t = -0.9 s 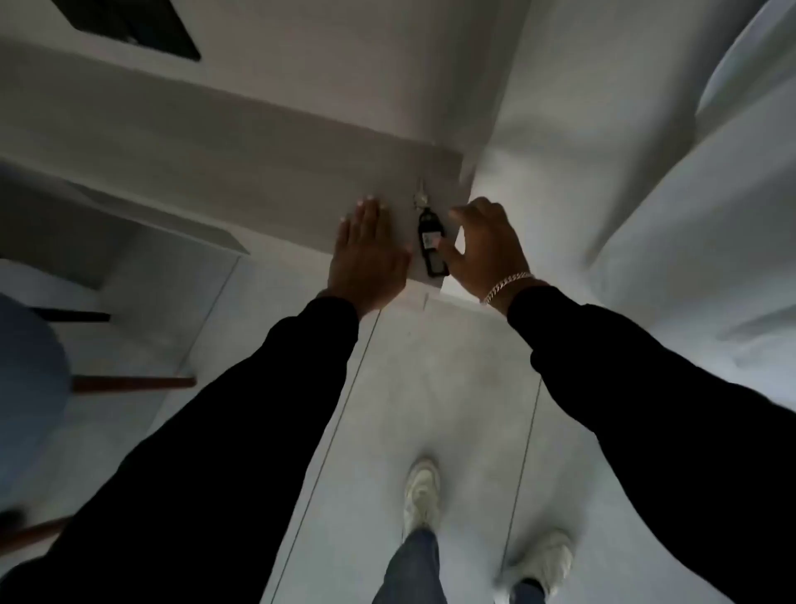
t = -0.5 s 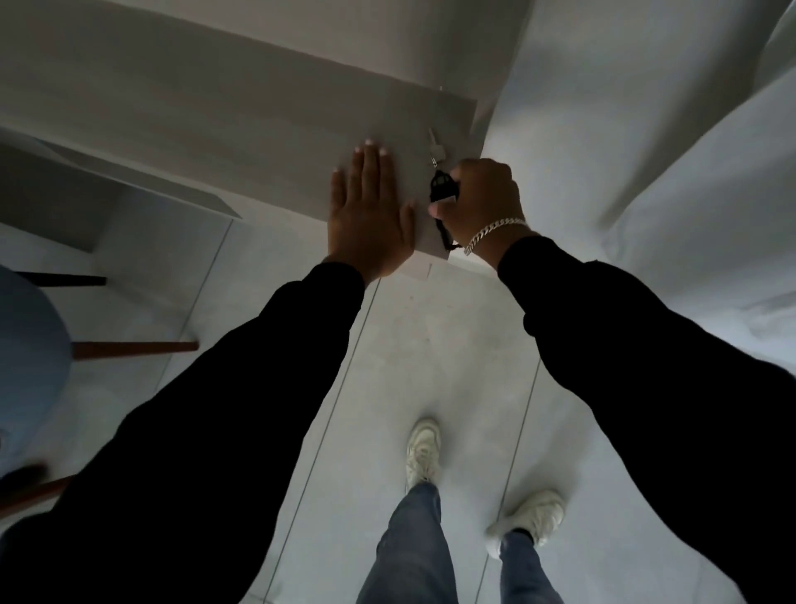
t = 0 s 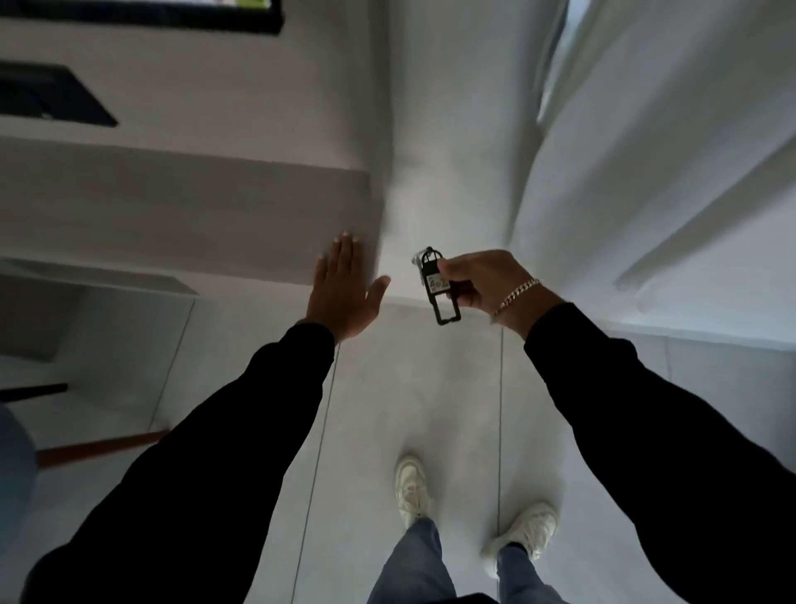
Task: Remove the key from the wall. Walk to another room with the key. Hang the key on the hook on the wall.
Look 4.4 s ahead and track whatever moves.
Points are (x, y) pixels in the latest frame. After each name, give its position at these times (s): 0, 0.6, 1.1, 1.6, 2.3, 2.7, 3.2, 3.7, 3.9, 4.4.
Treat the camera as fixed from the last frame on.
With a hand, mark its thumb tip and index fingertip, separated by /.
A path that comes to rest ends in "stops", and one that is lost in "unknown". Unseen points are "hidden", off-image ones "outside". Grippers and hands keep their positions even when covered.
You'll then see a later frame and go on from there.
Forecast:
key with black numbered fob: (438, 284) outside outside outside hidden hidden hidden hidden hidden hidden
left hand: (381, 278)/(352, 240) outside/(791, 231) outside outside unknown
right hand: (438, 270)/(442, 273) outside outside outside unknown

